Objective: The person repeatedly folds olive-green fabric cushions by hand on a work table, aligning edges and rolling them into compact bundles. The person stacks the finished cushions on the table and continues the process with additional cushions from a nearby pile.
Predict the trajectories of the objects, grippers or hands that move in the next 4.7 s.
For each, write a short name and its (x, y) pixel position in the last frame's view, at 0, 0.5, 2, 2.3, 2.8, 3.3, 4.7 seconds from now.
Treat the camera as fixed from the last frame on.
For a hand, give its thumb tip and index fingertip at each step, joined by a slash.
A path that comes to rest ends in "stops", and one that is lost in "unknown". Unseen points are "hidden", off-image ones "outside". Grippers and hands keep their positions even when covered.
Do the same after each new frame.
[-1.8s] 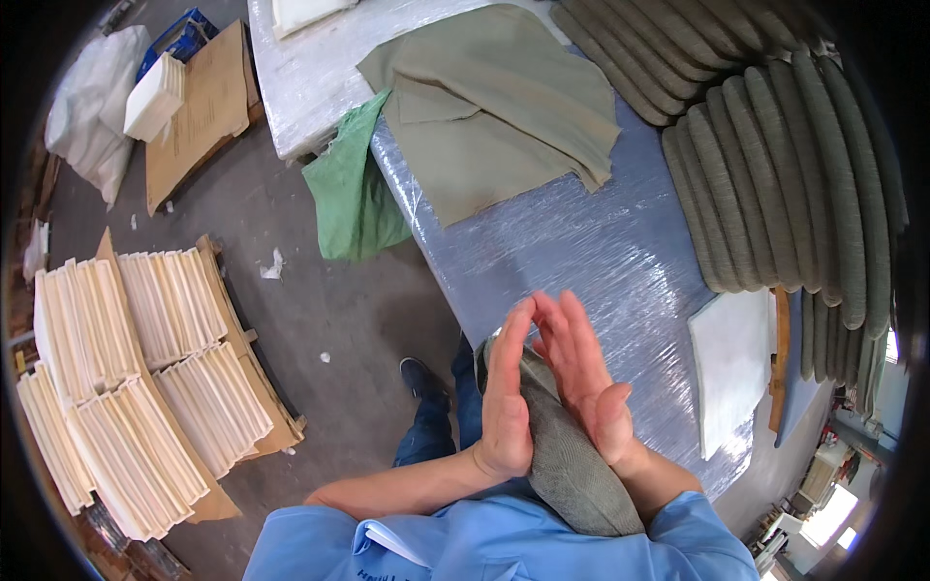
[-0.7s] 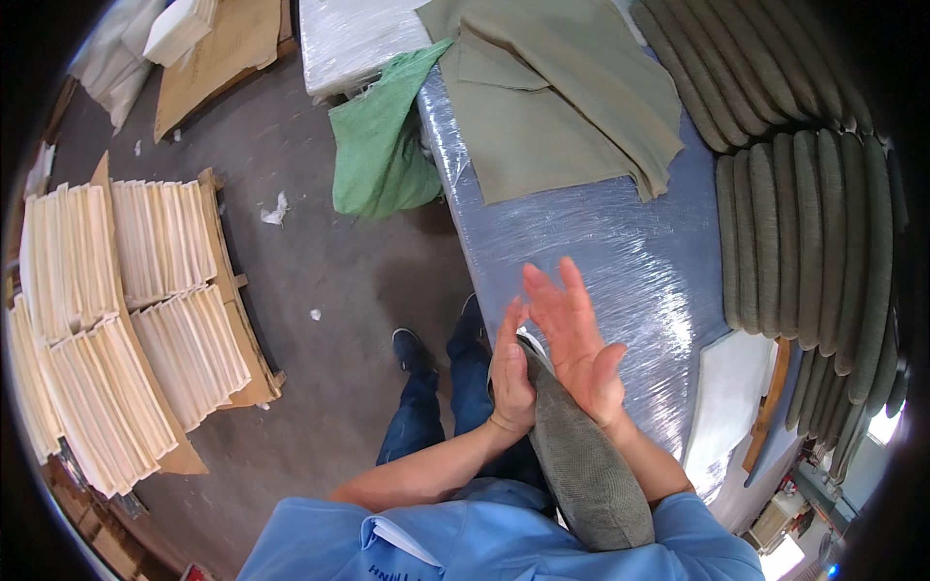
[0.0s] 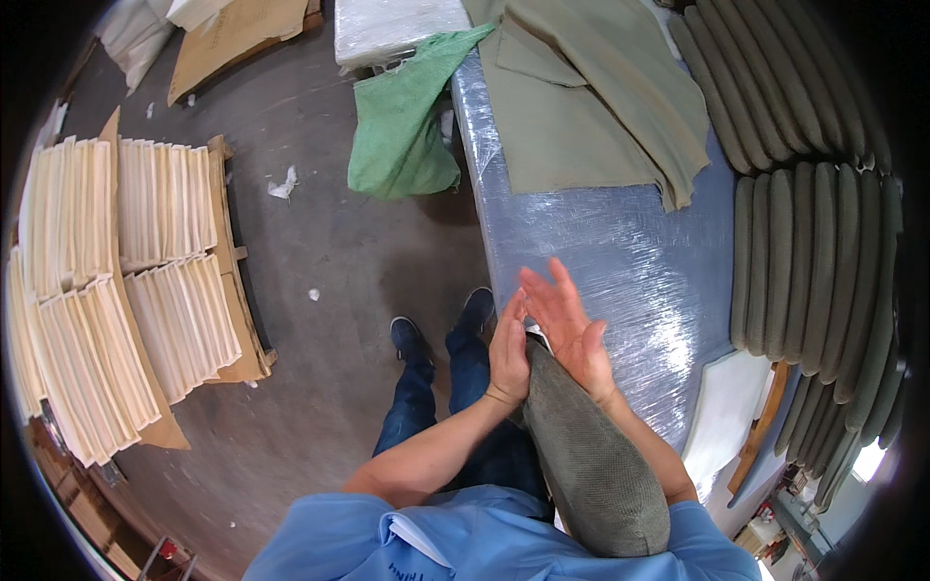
olive-green fabric-covered cushion: (590, 456) (583, 451) (571, 423) (563, 422) (574, 430) (540, 457) (641, 564)
left hand: (511, 318)/(518, 288) (497, 322)/(481, 295) (473, 358)/(485, 362) (464, 353)/(469, 348) (453, 325)/(468, 333) (480, 343)/(484, 348) (474, 482)/(481, 411)
right hand: (618, 325)/(550, 259) (556, 313)/(551, 305) (471, 339)/(491, 336) (457, 346)/(471, 334) (461, 323)/(458, 311) (476, 323)/(483, 294) outside/(773, 576)

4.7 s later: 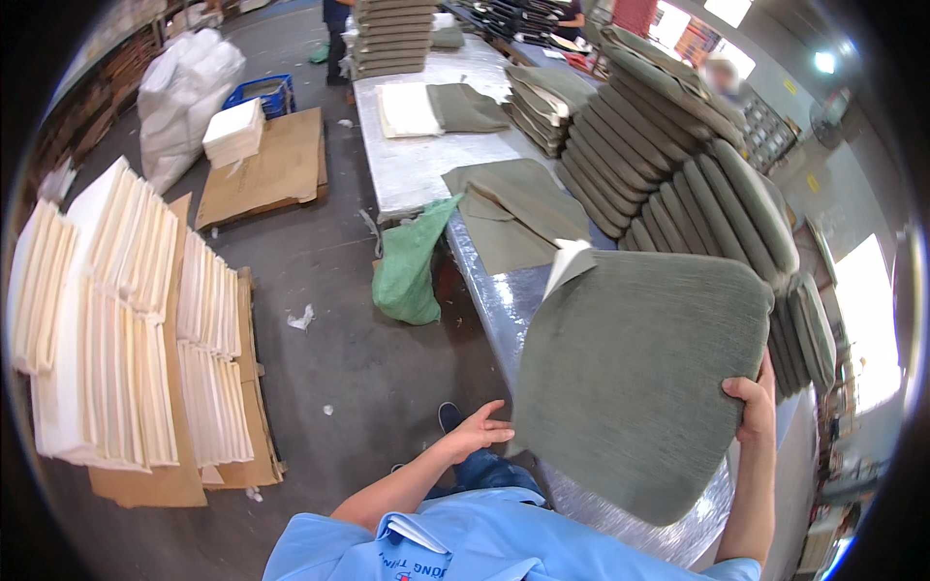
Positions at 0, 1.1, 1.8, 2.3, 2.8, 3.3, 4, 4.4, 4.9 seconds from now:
olive-green fabric-covered cushion: (639, 378) (575, 405) (577, 412) (579, 416) (573, 433) (570, 434) (542, 477) (533, 468) (568, 431)
left hand: (513, 429)/(502, 400) (494, 414)/(485, 399) (481, 411)/(489, 408) (469, 403)/(480, 407) (462, 400)/(477, 403) (484, 376)/(479, 384) (521, 383)/(512, 381) (521, 370)/(510, 370) (506, 420)/(494, 400)
right hand: (731, 385)/(738, 331) (488, 374)/(488, 370) (462, 391)/(474, 387) (461, 377)/(463, 371) (464, 374)/(467, 368) (519, 372)/(523, 373) (536, 388)/(547, 393) (532, 382)/(543, 385) (618, 401)/(591, 371)

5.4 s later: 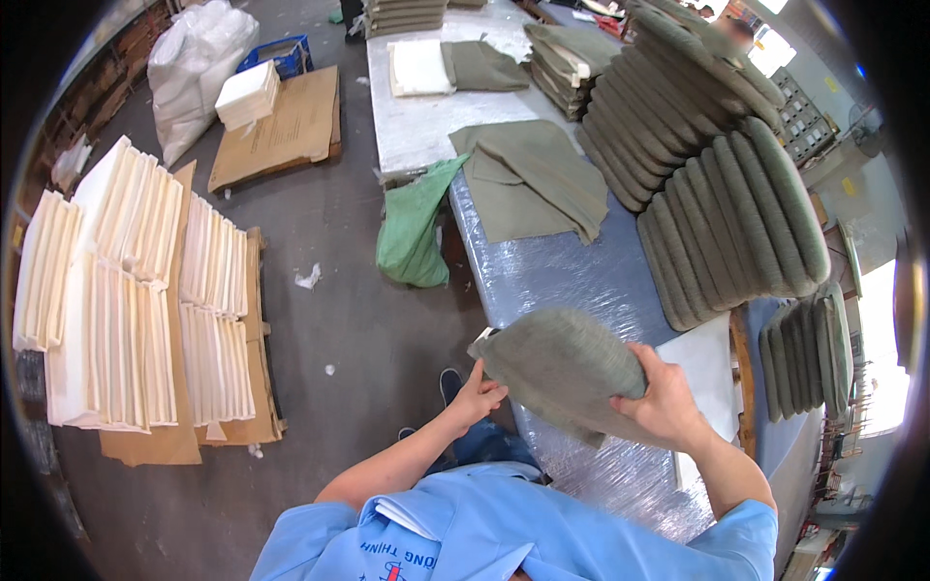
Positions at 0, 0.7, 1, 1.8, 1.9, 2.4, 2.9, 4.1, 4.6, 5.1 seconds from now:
olive-green fabric-covered cushion: (570, 370) (556, 413) (551, 432) (520, 433) (518, 432) (516, 434) (523, 451) (518, 453) (523, 449) (515, 442)
left hand: (510, 387)/(477, 359) (540, 313)/(525, 303) (543, 355)/(541, 349) (545, 343)/(550, 339) (545, 342)/(550, 334) (535, 341)/(534, 335) (552, 361)/(545, 356) (565, 364)/(555, 360) (563, 361)/(558, 352) (501, 350)/(489, 342)
right hand: (619, 400)/(628, 343) (639, 474)/(625, 454) (593, 501)/(574, 495) (566, 370)/(566, 358) (565, 372)/(564, 363) (569, 370)/(569, 361) (568, 364)/(567, 368) (574, 367)/(572, 365) (574, 366)/(576, 363) (567, 355)/(567, 369)

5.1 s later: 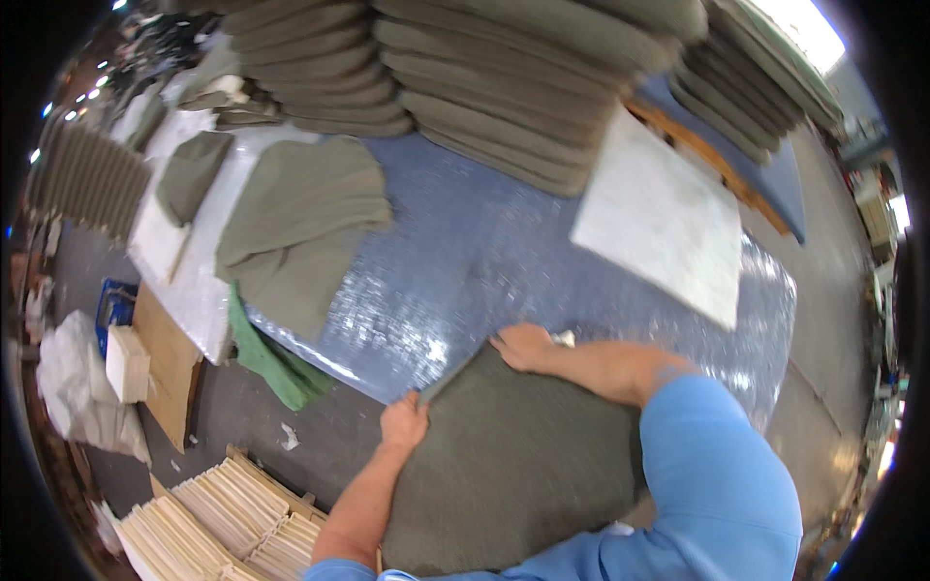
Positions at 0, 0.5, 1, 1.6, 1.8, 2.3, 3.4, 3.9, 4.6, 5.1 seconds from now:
olive-green fabric-covered cushion: (516, 465) (506, 432) (500, 419) (514, 444) (521, 440) (476, 419) (516, 370) (565, 344) (519, 489) (565, 501)
left hand: (429, 401)/(415, 401) (431, 388)/(420, 389) (434, 379)/(423, 385) (378, 469)/(374, 460) (367, 492)/(375, 481) (344, 436)/(341, 434) (461, 418)/(459, 320) (498, 316)/(522, 206) (504, 346)/(584, 285) (484, 369)/(557, 227)
right hand: (490, 342)/(507, 345) (489, 330)/(507, 331) (494, 330)/(512, 330) (559, 333)/(549, 340) (657, 339)/(623, 366) (605, 332)/(556, 354) (452, 156)/(455, 167) (661, 337)/(602, 248) (666, 537)/(652, 360) (688, 564)/(718, 355)

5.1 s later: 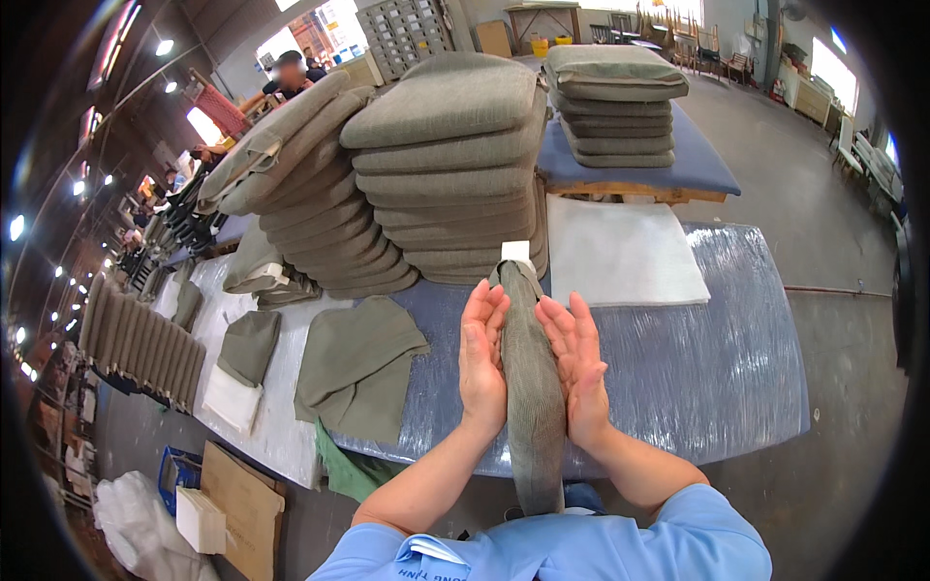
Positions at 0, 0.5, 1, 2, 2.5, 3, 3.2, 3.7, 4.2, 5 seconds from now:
olive-green fabric-covered cushion: (533, 381) (523, 371) (528, 362) (532, 340) (560, 345) (508, 350) (476, 371) (454, 387) (447, 395) (436, 412)
left hand: (464, 323)/(482, 283) (445, 315)/(469, 263) (485, 350)/(521, 289) (489, 362)/(481, 299) (514, 363)/(519, 313) (544, 452)/(474, 361) (497, 420)/(434, 374) (456, 437)/(418, 404) (450, 447)/(417, 418) (421, 453)/(420, 442)
right hand: (607, 371)/(574, 291) (617, 363)/(579, 285) (588, 389)/(559, 287) (635, 377)/(555, 322) (592, 415)/(568, 387) (494, 369)/(515, 362) (444, 360)/(445, 357) (441, 411)/(440, 375) (419, 420)/(440, 401) (430, 458)/(435, 419)

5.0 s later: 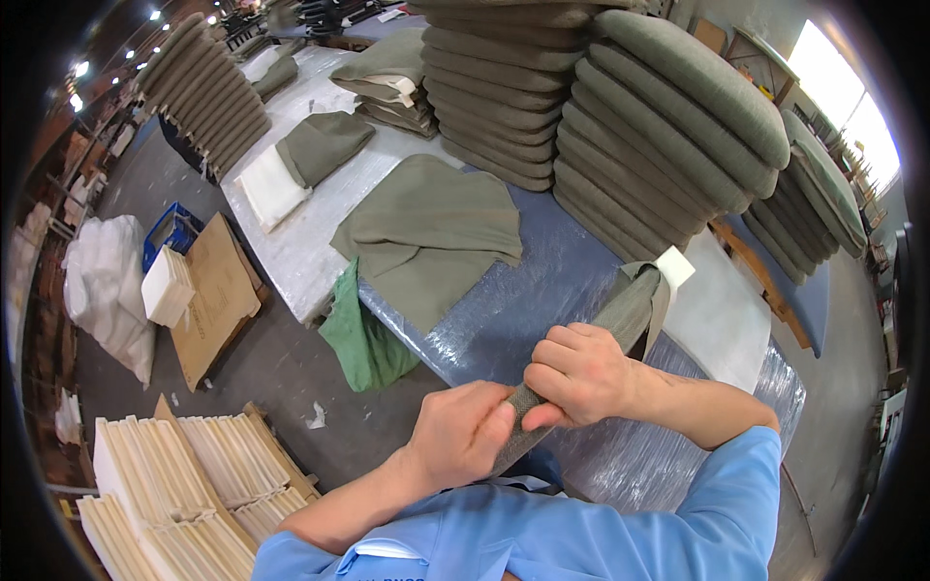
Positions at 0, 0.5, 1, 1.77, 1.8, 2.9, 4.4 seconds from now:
olive-green fabric-covered cushion: (559, 378) (580, 361) (568, 353) (577, 351) (576, 349) (565, 376) (515, 358)
left hand: (515, 414)/(514, 394) (542, 378)/(532, 318) (553, 333)/(528, 329) (574, 368)/(593, 308) (574, 367)/(595, 306) (564, 395)/(603, 348) (503, 335)/(493, 295)
right hand: (520, 424)/(548, 381) (565, 370)/(588, 323) (569, 365)/(602, 333) (618, 382)/(637, 329) (604, 387)/(622, 332) (591, 417)/(605, 378) (551, 361)/(545, 307)

